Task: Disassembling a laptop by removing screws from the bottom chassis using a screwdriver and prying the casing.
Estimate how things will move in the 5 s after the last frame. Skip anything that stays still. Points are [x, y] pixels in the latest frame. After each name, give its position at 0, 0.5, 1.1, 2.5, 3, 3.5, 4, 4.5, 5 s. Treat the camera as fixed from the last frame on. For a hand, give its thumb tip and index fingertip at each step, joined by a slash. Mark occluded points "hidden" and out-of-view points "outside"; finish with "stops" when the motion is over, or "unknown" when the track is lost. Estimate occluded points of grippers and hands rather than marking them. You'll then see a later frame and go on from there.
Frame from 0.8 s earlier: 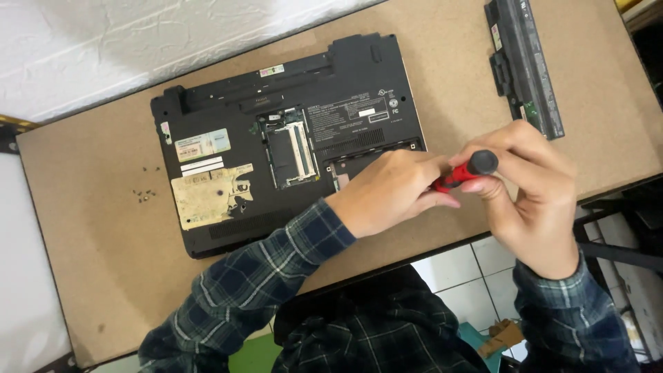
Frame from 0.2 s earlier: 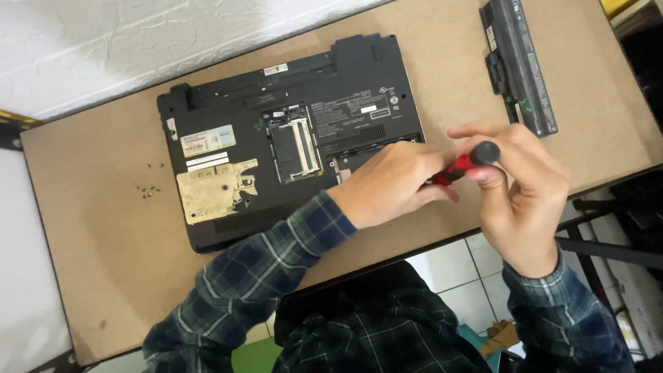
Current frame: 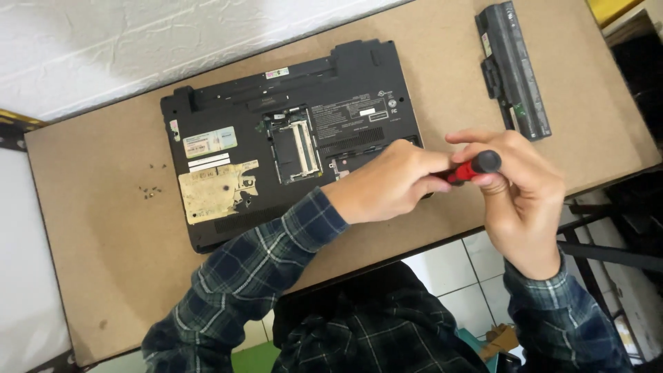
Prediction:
red and black screwdriver: [464, 172] [470, 171] [470, 168] [468, 172] [458, 161] [466, 169] [445, 167] [449, 160] [432, 128]
left hand: [452, 189]/[454, 184] [458, 195]/[462, 187] [457, 184]/[469, 179] [467, 207]/[460, 192] [453, 180]/[460, 176] [452, 190]/[452, 186] [456, 182]/[452, 168] [447, 194]/[428, 183] [442, 172]/[434, 163]
right hand: [480, 168]/[453, 162] [486, 161]/[479, 116] [488, 156]/[465, 132] [453, 176]/[439, 149] [467, 148]/[441, 130] [481, 168]/[454, 156] [463, 182]/[431, 143] [485, 171]/[459, 128] [443, 200]/[441, 187]

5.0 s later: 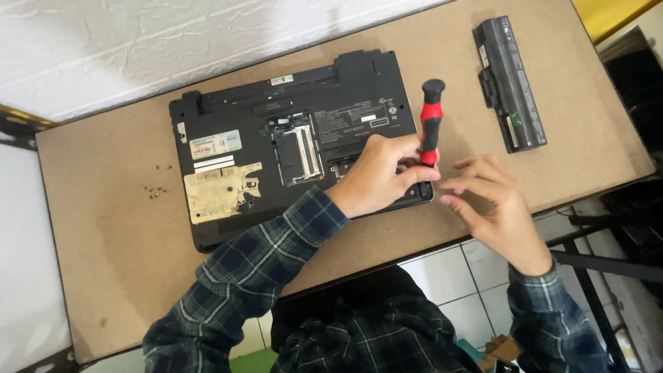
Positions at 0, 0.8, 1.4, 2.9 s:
red and black screwdriver: [430, 133] [418, 126] [452, 172] [445, 157]
left hand: [440, 176]/[432, 167] [436, 166]/[433, 151] [444, 198]/[433, 185] [443, 191]/[431, 179]
right hand: [441, 204]/[439, 190] [435, 197]/[435, 203] [449, 190]/[451, 181] [442, 194]/[441, 186]

